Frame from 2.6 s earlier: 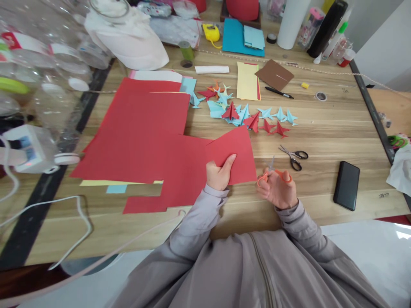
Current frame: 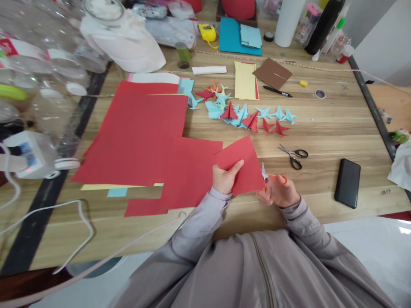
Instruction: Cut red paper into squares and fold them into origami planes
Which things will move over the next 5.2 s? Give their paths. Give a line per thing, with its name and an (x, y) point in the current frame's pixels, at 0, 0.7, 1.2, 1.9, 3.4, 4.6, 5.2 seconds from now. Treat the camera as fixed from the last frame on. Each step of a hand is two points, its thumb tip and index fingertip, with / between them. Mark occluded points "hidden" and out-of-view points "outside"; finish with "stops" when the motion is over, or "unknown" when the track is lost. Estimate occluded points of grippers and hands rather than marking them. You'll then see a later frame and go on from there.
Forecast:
orange-handled scissors: (267, 179) (268, 180) (270, 175) (272, 171) (270, 176) stops
red paper square: (240, 164) (239, 166) (242, 166) (241, 164) (243, 168) (245, 175) (245, 177)
right hand: (278, 175)/(263, 186) (279, 175)/(261, 192) (279, 168)/(264, 181) (281, 167)/(265, 178) (280, 177)/(256, 167) (277, 171)/(257, 171) (276, 173)/(258, 173)

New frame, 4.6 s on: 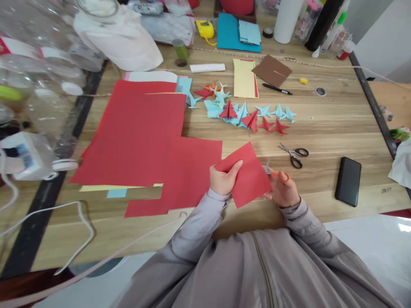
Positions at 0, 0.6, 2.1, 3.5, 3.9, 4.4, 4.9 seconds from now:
red paper square: (245, 175) (245, 176) (246, 178) (250, 181) (252, 182) (252, 182) (250, 185)
left hand: (242, 161)/(239, 163) (244, 163)/(242, 162) (245, 164)/(243, 162) (249, 167)/(247, 162) (253, 168)/(251, 164) (250, 167)/(248, 163) (240, 165)/(244, 162)
right hand: (277, 171)/(257, 171) (277, 173)/(259, 173) (278, 170)/(259, 169) (280, 172)/(260, 169) (280, 170)/(262, 166) (287, 170)/(262, 166) (287, 170)/(263, 171)

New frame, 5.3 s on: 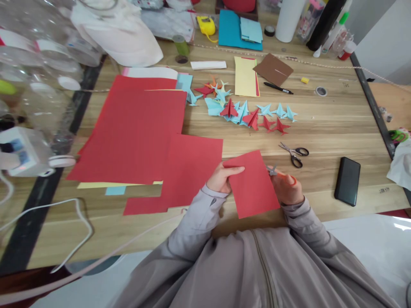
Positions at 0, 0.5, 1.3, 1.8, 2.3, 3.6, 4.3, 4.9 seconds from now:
orange-handled scissors: (278, 174) (277, 175) (287, 167) (284, 159) (274, 156) (263, 175) (269, 170) (266, 167)
red paper square: (252, 183) (252, 187) (241, 160) (252, 162) (246, 151) (233, 151) (236, 156) (234, 155)
left hand: (247, 169)/(247, 164) (251, 166)/(250, 165) (228, 154)/(227, 154) (256, 176)/(258, 171) (244, 157)/(245, 152) (235, 152)/(233, 148) (241, 160)/(232, 145) (239, 159)/(237, 150)
right hand: (284, 174)/(264, 172) (280, 172)/(260, 172) (296, 167)/(276, 163) (276, 163)/(275, 155) (265, 163)/(271, 152) (273, 174)/(254, 181) (276, 175)/(256, 152) (274, 172)/(252, 158)

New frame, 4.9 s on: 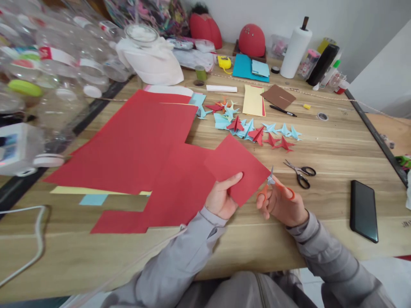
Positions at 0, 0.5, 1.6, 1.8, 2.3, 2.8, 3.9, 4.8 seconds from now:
orange-handled scissors: (272, 183) (274, 183) (271, 183) (269, 185) (265, 193) (268, 190) (272, 190) (285, 182)
red paper square: (238, 168) (243, 170) (244, 173) (239, 164) (231, 162) (227, 160) (228, 165) (228, 162)
left hand: (242, 172)/(240, 163) (245, 175)/(239, 158) (246, 178)/(240, 171) (246, 176)/(234, 164) (245, 169)/(237, 159) (241, 169)/(235, 164) stops
right hand: (282, 188)/(256, 173) (285, 187)/(260, 168) (275, 183)/(258, 180) (273, 187)/(256, 177) (267, 202)/(252, 177) (281, 192)/(259, 198) (291, 188)/(268, 198) (301, 184)/(278, 192)

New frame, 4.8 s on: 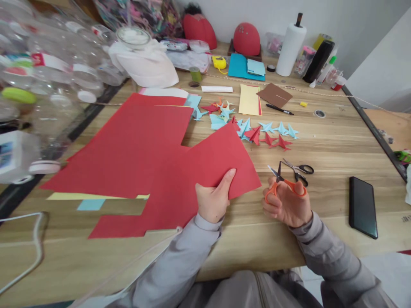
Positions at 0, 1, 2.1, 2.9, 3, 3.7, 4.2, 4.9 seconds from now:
orange-handled scissors: (281, 181) (269, 191) (271, 190) (273, 187) (273, 187) (279, 176) (290, 171) (296, 171)
red paper square: (223, 163) (220, 161) (234, 168) (234, 168) (235, 170) (242, 174) (244, 176) (225, 163)
left hand: (233, 169)/(228, 166) (234, 165)/(231, 174) (244, 174)/(237, 190) (245, 175)/(240, 189) (247, 176)/(240, 192) (251, 179)/(245, 173) (254, 183)/(248, 171) (238, 169)/(233, 169)
right hand: (296, 183)/(275, 192) (285, 188)/(266, 200) (288, 185)/(268, 203) (287, 186)/(267, 196) (287, 185)/(266, 197) (271, 183)/(277, 176) (280, 175)/(288, 169) (288, 174)/(296, 177)

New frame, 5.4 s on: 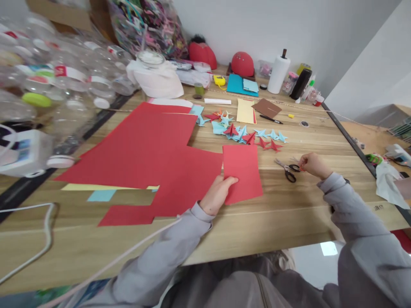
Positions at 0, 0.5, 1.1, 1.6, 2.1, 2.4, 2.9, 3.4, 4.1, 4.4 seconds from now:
red paper square: (242, 173) (252, 184) (255, 187) (253, 186) (267, 172) (260, 176) (247, 181) (246, 181) (259, 177) (255, 177)
red paper square: hidden hidden (241, 188) (245, 188) (214, 178) (208, 167) stops
left hand: (239, 177)/(241, 179) (250, 184)/(253, 190) (243, 177)/(245, 183) (242, 177)/(240, 188) (196, 172)/(196, 178) (232, 184)/(239, 173) (228, 191)/(239, 189) (227, 194)/(233, 181) (247, 184)/(249, 184) (247, 185)/(249, 188)
right hand: (302, 168)/(300, 169) (261, 174)/(268, 179) (265, 178)/(266, 182) (256, 177)/(252, 176) (270, 171)/(270, 169) (264, 173)/(266, 171) (259, 192)/(259, 178) (265, 192)/(253, 192) (274, 181)/(267, 182) (265, 186)/(259, 185)

